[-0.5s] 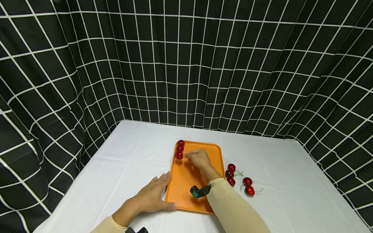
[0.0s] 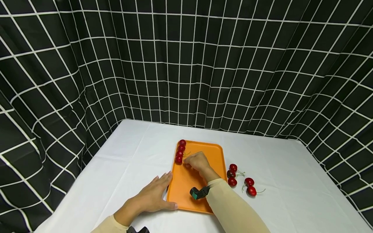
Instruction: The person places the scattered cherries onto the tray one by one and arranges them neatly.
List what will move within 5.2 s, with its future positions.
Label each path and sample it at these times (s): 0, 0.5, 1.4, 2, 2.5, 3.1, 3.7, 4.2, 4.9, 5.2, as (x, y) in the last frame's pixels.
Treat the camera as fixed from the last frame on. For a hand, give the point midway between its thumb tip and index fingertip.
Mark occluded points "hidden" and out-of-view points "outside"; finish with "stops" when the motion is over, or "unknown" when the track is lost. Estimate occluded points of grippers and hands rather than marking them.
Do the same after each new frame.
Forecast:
bright red cherry: (252, 191) (252, 191) (252, 191) (252, 191) (252, 191) (252, 190) (252, 188) (250, 171) (231, 156) (220, 153)
right hand: (188, 162) (188, 162) (225, 148) (267, 170) (262, 187) (260, 192) (261, 189) (259, 174) (240, 159) (229, 155)

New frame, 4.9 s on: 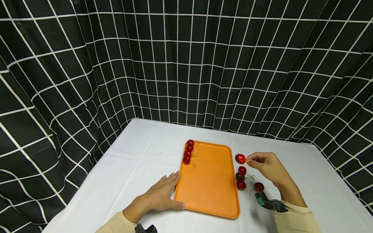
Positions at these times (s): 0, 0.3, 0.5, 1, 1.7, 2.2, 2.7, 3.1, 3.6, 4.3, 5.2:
bright red cherry: (240, 159) (229, 155) (221, 153) (203, 151) (187, 161) (185, 167) stops
right hand: (250, 162) (239, 157) (230, 156) (211, 154) (197, 163) (194, 168) (194, 168) (194, 168) (194, 168) (220, 157) (267, 170)

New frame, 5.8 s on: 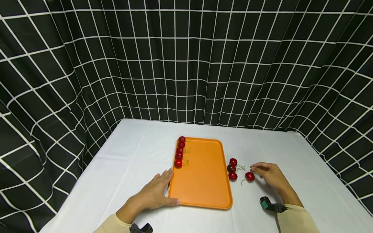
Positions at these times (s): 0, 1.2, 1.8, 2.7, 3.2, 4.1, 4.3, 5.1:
right hand: (255, 168) (256, 168) (255, 168) (253, 169) (254, 167) (257, 174) (256, 175) (252, 187)

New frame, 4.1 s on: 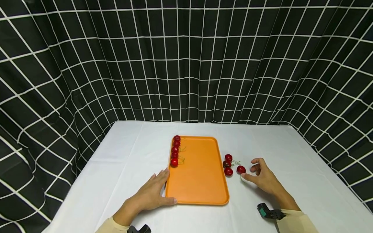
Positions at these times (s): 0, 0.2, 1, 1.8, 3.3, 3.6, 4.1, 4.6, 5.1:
red cherry: (241, 170) (241, 171) (241, 171) (241, 170) (210, 152) (193, 155) (176, 165) (173, 169) (173, 170)
right hand: (251, 169) (251, 170) (247, 182) (250, 177) (219, 156) (201, 157) (185, 166) (182, 170) (181, 170)

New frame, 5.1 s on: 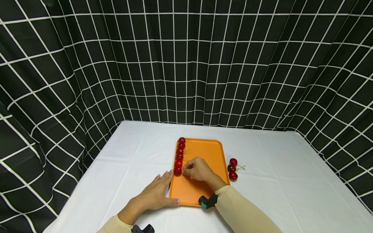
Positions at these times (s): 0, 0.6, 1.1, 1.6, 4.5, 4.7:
red cherry: (233, 176) (233, 176) (233, 176) (233, 176) hidden (199, 164)
right hand: (186, 172) (187, 171) (208, 157) (247, 152) unknown

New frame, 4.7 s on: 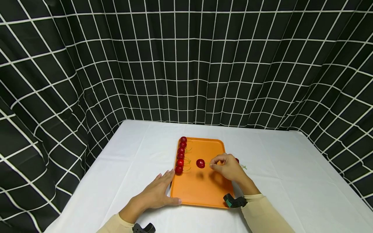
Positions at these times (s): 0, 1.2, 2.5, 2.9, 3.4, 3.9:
red cherry: (200, 164) (179, 178) stops
right hand: (214, 166) (192, 178) (214, 164) (242, 160) (248, 165) (244, 170)

